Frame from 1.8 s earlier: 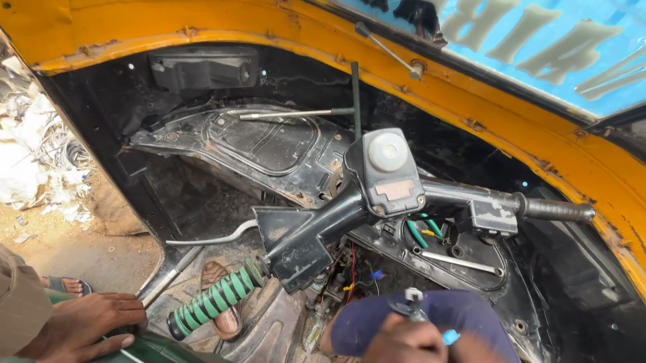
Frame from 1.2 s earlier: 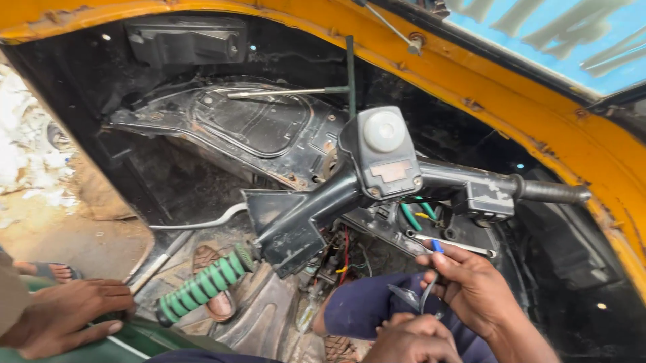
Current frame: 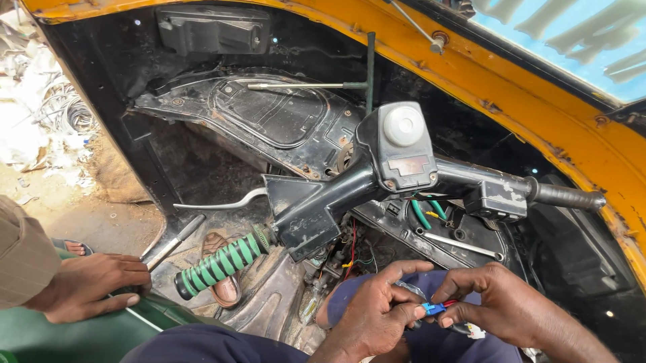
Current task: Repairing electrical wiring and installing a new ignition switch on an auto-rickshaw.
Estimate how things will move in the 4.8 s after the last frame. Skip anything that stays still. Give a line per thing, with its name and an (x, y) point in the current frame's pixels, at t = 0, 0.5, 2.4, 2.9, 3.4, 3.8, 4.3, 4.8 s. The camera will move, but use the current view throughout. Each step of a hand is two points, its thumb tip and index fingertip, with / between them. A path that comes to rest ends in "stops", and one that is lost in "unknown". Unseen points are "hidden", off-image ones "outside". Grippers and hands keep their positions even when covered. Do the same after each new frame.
ignition switch with wiring harness and connectors: (434, 310) (430, 311) hidden hidden hidden outside (459, 355) (462, 357)
white connector with red, blue and grey wires: hidden hidden hidden hidden hidden outside outside (478, 361)
right hand: (437, 320)/(432, 305) (434, 322)/(420, 295) unknown

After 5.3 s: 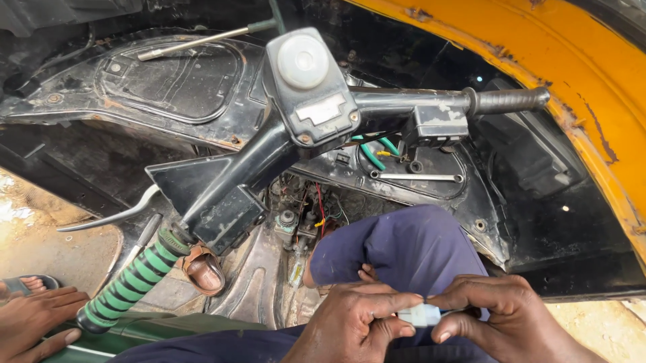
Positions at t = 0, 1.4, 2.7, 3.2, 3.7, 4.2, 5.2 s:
ignition switch with wiring harness and connectors: (406, 318) (403, 318) (399, 310) (379, 290) (365, 285) (364, 284) hidden
white connector with red, blue and grey wires: (428, 316) (402, 284) (391, 261) (353, 255) (338, 257) (339, 251) (338, 264)
green-handled long-nose pliers: (374, 150) (374, 150) (374, 150) (367, 164) (394, 136) (426, 104) (420, 276)
left hand: (401, 324)/(414, 300) (419, 307)/(401, 282) (393, 255)/(377, 223) (344, 235)/(355, 228) (334, 231)/(344, 218) (331, 229)/(340, 215) (392, 272)/(387, 256)
right hand: (435, 328)/(428, 309) (471, 228)/(470, 216) (397, 274)/(389, 258) (371, 175)/(379, 164) (343, 145)/(345, 119) (426, 123)/(419, 114) (439, 335)/(411, 309)

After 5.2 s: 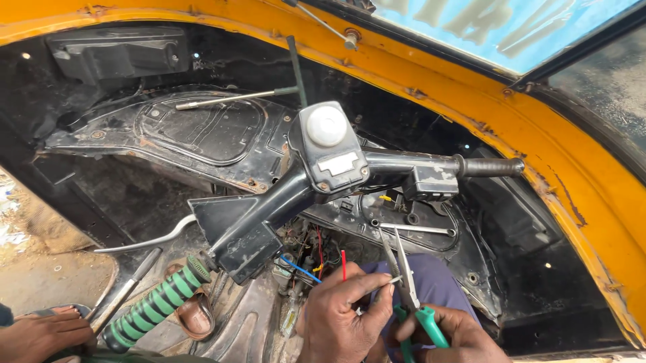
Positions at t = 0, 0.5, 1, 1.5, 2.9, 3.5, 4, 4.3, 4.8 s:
white connector with red, blue and grey wires: (343, 282) (349, 287) (348, 271) (366, 282) (370, 291) (355, 286) (346, 282) (355, 302) (350, 276)
green-handled long-nose pliers: (412, 305) (412, 302) (418, 299) (428, 312) (435, 319) (420, 298) (410, 296) (426, 316) (441, 305)
left hand: (389, 291)/(385, 277) (395, 289)/(389, 277) (396, 289)/(400, 286) (406, 293)/(405, 290) (413, 314)/(401, 304) (392, 287)/(389, 293) (394, 283)/(382, 293) (404, 319)/(393, 301) (401, 295)/(400, 281)
right hand: (429, 361)/(403, 336) (422, 353)/(409, 338) (426, 316)/(419, 308) (435, 355)/(425, 337) (453, 360)/(444, 348) (430, 362)/(404, 332) (413, 350)/(402, 318) (446, 337)/(426, 323) unknown

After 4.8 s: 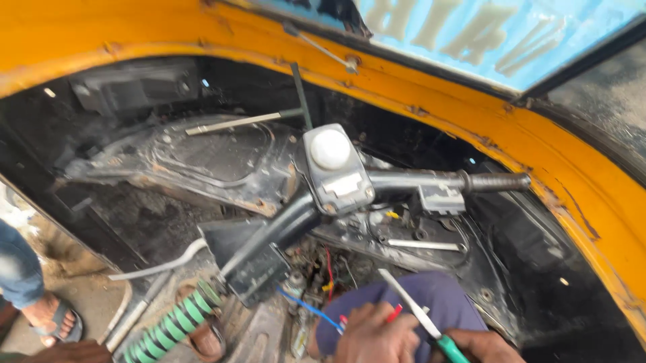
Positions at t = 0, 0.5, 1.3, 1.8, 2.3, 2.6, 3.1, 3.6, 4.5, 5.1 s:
white connector with red, blue and grey wires: (363, 321) (347, 332) (356, 347) (360, 333) (363, 346) (363, 348) (370, 351) (365, 355) (373, 339) (353, 325)
green-handled long-nose pliers: (460, 355) (473, 344) (484, 354) (454, 357) (423, 361) (422, 362) outside (426, 360) (420, 348) (439, 342)
left hand: (416, 342)/(414, 326) (391, 328)/(395, 343) (394, 354)/(386, 346) (391, 344)/(388, 328) (395, 348)/(394, 335) (394, 349)/(393, 339) (399, 353)/(393, 338) (399, 355)/(393, 343) (395, 336)/(378, 349) (363, 314)/(367, 300)

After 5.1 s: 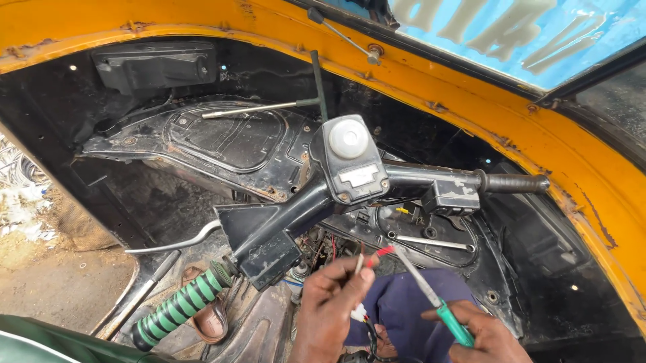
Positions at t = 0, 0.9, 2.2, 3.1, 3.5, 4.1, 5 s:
ignition switch with wiring harness and connectors: (367, 338) (433, 353) hidden hidden outside outside outside
white connector with red, blue and grey wires: (360, 287) (366, 307) (368, 308) (369, 302) (370, 300) (373, 309) (367, 300)
green-handled long-nose pliers: (440, 307) (400, 264) (437, 327) (424, 319) (425, 316) (433, 322) (416, 309)
left hand: (371, 277)/(376, 264) (428, 361)/(430, 353) (400, 300)/(394, 286) (399, 301)/(393, 296) (397, 299)/(390, 300) (402, 305)/(396, 308) (394, 296)/(383, 308)
right hand: (456, 354)/(431, 314) (389, 296)/(393, 296) outside/(431, 346) outside/(420, 344) (439, 354)/(426, 343) (452, 358)/(439, 348) outside/(408, 333)

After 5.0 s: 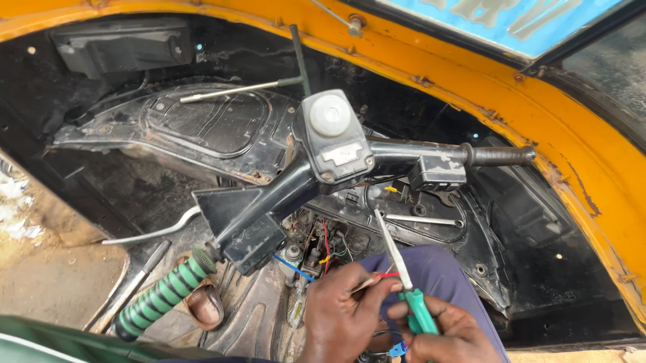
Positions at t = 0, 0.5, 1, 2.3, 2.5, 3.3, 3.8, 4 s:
ignition switch with wiring harness and connectors: (392, 350) hidden hidden (357, 350) (356, 356) (372, 357) (382, 357) (379, 357)
white connector with red, blue and grey wires: (358, 285) (377, 313) (367, 323) (362, 290) (360, 280) (358, 293) stops
green-handled long-nose pliers: (410, 291) (394, 282) (377, 306) (428, 300) (418, 309) (398, 303) stops
right hand: (419, 348)/(402, 315) (396, 306)/(388, 302) (388, 332)/(377, 334) (447, 354)/(415, 315) (427, 359)/(403, 323) (426, 357)/(386, 326) (423, 350)/(393, 324) (425, 350)/(405, 332)

